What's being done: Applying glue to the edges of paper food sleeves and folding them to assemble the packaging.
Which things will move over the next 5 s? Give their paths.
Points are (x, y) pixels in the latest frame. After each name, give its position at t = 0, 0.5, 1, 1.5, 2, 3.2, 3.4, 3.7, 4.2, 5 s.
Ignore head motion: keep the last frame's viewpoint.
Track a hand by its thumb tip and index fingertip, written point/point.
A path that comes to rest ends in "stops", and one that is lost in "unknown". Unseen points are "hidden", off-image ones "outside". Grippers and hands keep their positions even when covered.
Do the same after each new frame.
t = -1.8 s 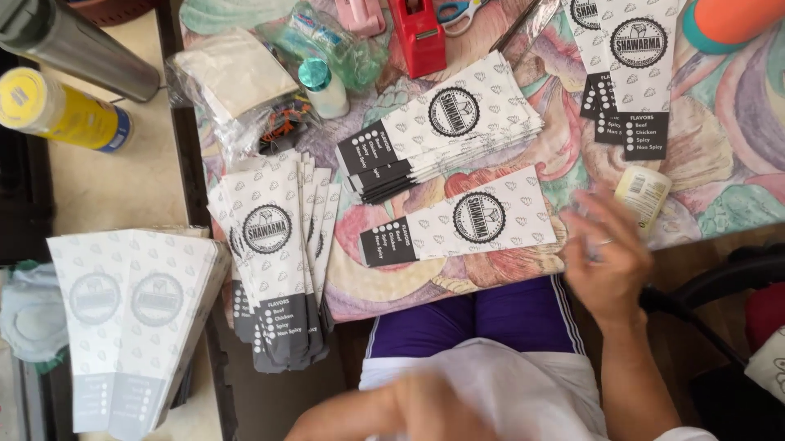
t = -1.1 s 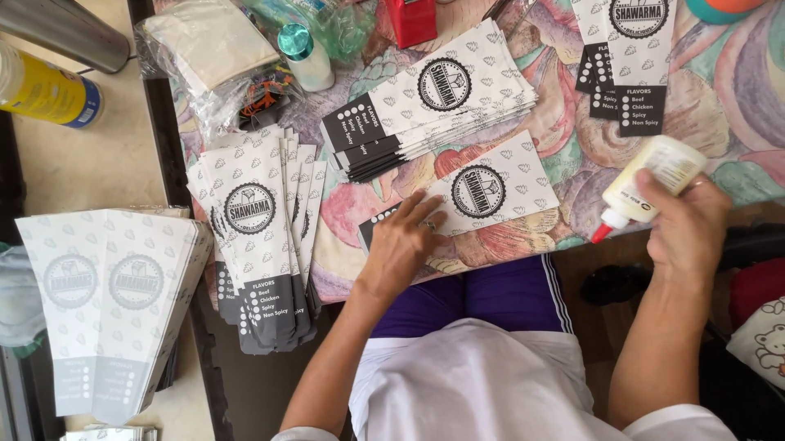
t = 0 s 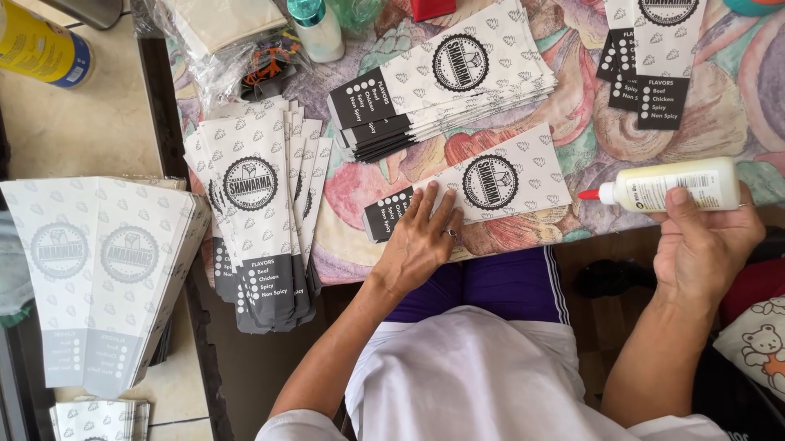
white glue bottle with red tip: (669, 187) (603, 199) (638, 199) (508, 216) (439, 219) (637, 176) stops
left hand: (455, 225)/(457, 211) (445, 186)/(432, 198) (442, 175)/(417, 192) (440, 174)/(431, 180) (444, 174)/(439, 178) (397, 239)/(410, 229) (399, 238)/(410, 229) (405, 236)/(410, 230) (398, 237)/(413, 225) (421, 251)/(430, 226)
right hand: (673, 189)/(700, 175) (604, 203)/(635, 195) (636, 200)/(666, 205) (508, 222)/(534, 207) (452, 224)/(470, 200) (524, 206)/(518, 209) (524, 205)/(519, 209) (525, 204)/(519, 208) (536, 198)/(530, 205) (536, 214)/(524, 208)

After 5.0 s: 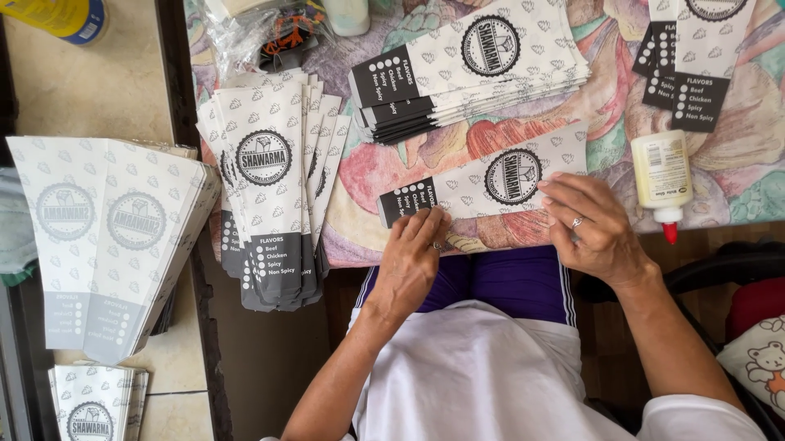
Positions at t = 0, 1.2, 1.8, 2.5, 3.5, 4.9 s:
printed shawarma paper sleeve: (491, 183) (486, 185) (489, 185) (486, 191) (484, 185) (278, 179)
printed shawarma paper sleeve: (466, 54) (466, 54) (466, 54) (466, 54) (466, 54) (505, 191)
left hand: (432, 240)/(444, 215) (459, 203)/(453, 176) (492, 190)/(496, 189) (427, 215)/(423, 175) (445, 216)/(449, 175) (468, 224)/(463, 201)
right hand: (555, 209)/(543, 203) (490, 206)/(500, 161) (509, 207)/(558, 133) (489, 221)/(524, 140) (545, 249)/(591, 188) (554, 212)/(546, 205)

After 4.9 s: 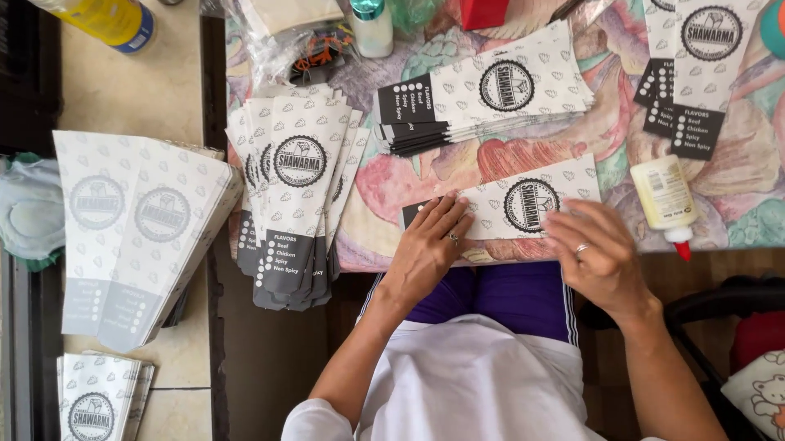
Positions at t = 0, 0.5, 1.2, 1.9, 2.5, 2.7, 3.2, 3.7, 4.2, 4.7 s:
white glue bottle with red tip: (666, 200) (663, 206) (665, 245) (655, 242) (493, 237) (463, 235) (685, 201) (668, 201) stops
left hand: (474, 238)/(470, 215) (462, 240)/(471, 227) (458, 201)/(448, 207) (453, 198)/(446, 204) (453, 196)/(451, 195) (454, 196)/(450, 195) (467, 241)/(467, 222) (457, 239)/(459, 231) (461, 237)/(464, 212) (504, 228)/(512, 189)
right hand: (556, 229)/(548, 222) (645, 230)/(678, 205) (650, 249)/(688, 243) (642, 243)/(671, 242) (482, 249)/(506, 232) (457, 245)/(476, 230) (688, 185)/(713, 169) (543, 234)/(534, 233) (485, 229)/(476, 210) (521, 224)/(558, 156)

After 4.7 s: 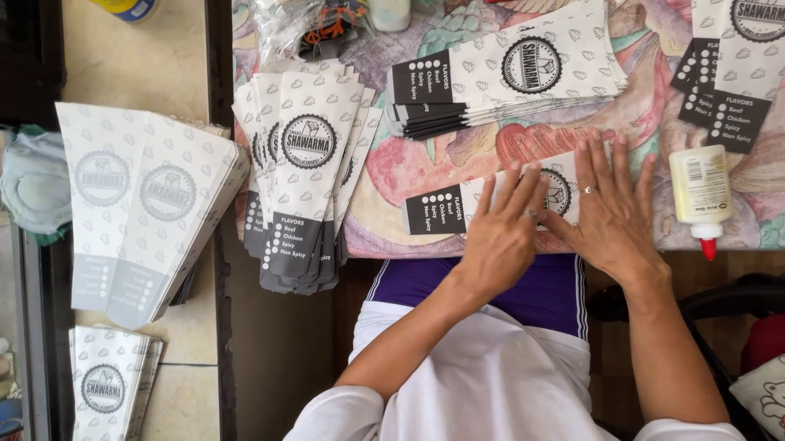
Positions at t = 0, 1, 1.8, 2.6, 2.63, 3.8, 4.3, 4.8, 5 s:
white glue bottle with red tip: (700, 192) (700, 192) (696, 198) (640, 219) (650, 219) (540, 224) (580, 202) (687, 184) (688, 190)
printed shawarma paper sleeve: (518, 198) (471, 228) (297, 161) stops
printed shawarma paper sleeve: (508, 70) (512, 82) (517, 195) (522, 192) (523, 192) (517, 187) (518, 191) stops
left hand: (521, 216)/(533, 175) (411, 228)/(412, 222) (477, 232)/(480, 211) (462, 189)/(454, 193) (462, 189)/(453, 193) (461, 187)/(455, 189) (468, 206)/(467, 194) (480, 228)/(480, 224) (481, 237)/(485, 225)
right hand: (540, 213)/(584, 141) (536, 109)/(528, 90) (685, 205)/(729, 176) (641, 223)/(672, 213) (649, 222)/(679, 212) (534, 233)/(559, 219) (588, 199)/(612, 182) (649, 180)/(668, 159) (490, 262)/(494, 204)

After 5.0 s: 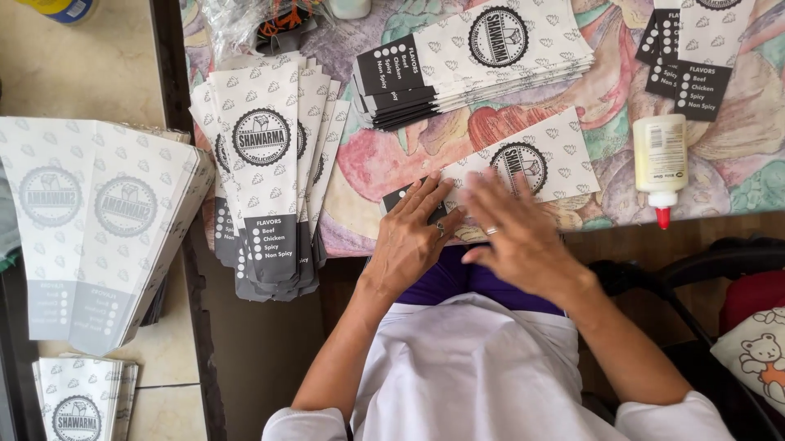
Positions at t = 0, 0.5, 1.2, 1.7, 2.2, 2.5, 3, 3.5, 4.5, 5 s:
white glue bottle with red tip: (660, 160) (660, 160) (660, 160) (660, 160) (660, 160) (657, 159) (698, 161) (641, 190) (477, 207) (672, 157)
printed shawarma paper sleeve: (495, 176) (494, 177) (490, 191) (263, 177) (249, 177) stops
printed shawarma paper sleeve: (473, 44) (473, 44) (473, 44) (473, 52) (492, 166) (493, 167) (497, 162) (502, 164) (496, 162) (496, 168)
left hand: (461, 224)/(463, 212) (429, 243)/(396, 204) (475, 245)/(464, 188) (247, 218)/(221, 198) (426, 200)/(429, 181) (455, 199)/(463, 175) (458, 175)/(455, 176) (459, 164)/(443, 169) (456, 154)/(451, 158) (467, 193)/(455, 181)
right hand: (471, 249)/(470, 189) (543, 223)/(581, 154) (529, 130)/(577, 84) (500, 89)/(489, 73) (580, 186)/(580, 176) (622, 194)/(679, 148) (658, 183)/(682, 166) (627, 196)/(663, 181) (464, 219)/(488, 202) (660, 165)/(694, 141)

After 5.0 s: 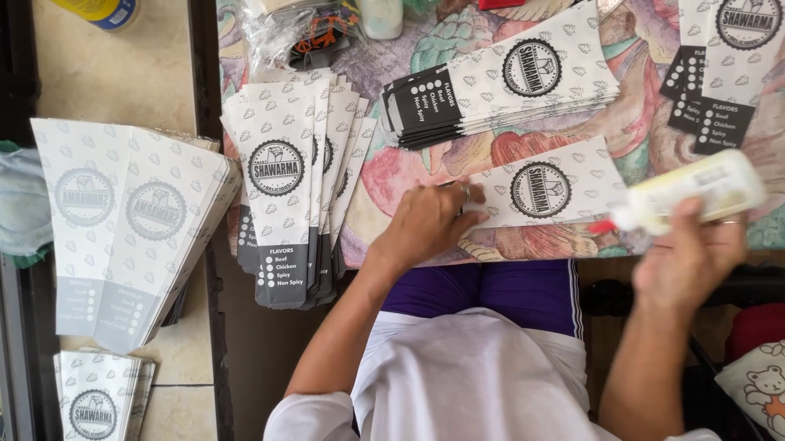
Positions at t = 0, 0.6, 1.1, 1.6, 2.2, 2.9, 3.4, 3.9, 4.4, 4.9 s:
white glue bottle with red tip: (689, 194) (690, 206) (690, 206) (690, 206) (690, 206) (695, 210) (689, 236) (705, 239) (620, 242) (483, 239)
printed shawarma paper sleeve: (516, 194) (518, 194) (519, 196) (429, 199) (271, 179) stops
printed shawarma paper sleeve: (508, 75) (508, 75) (508, 75) (508, 75) (522, 172) (528, 202) (526, 205) (528, 200) (526, 198) (524, 191)
left hand: (486, 216)/(475, 203) (487, 250)/(502, 216) (479, 258)/(459, 219) (379, 230)/(367, 204) (409, 206)/(410, 195) (490, 230)/(488, 228) (495, 214)/(482, 209) (488, 199)/(477, 204) (486, 194)/(473, 200) (478, 189)/(474, 189)
right hand: (677, 201)/(712, 180) (494, 261)/(520, 201) (567, 254)/(612, 200) (576, 122)/(575, 103) (536, 196)/(525, 193) (673, 223)/(701, 203) (684, 241)/(725, 233) (699, 239)/(729, 242) (617, 246)/(644, 240) (482, 247)/(501, 232)

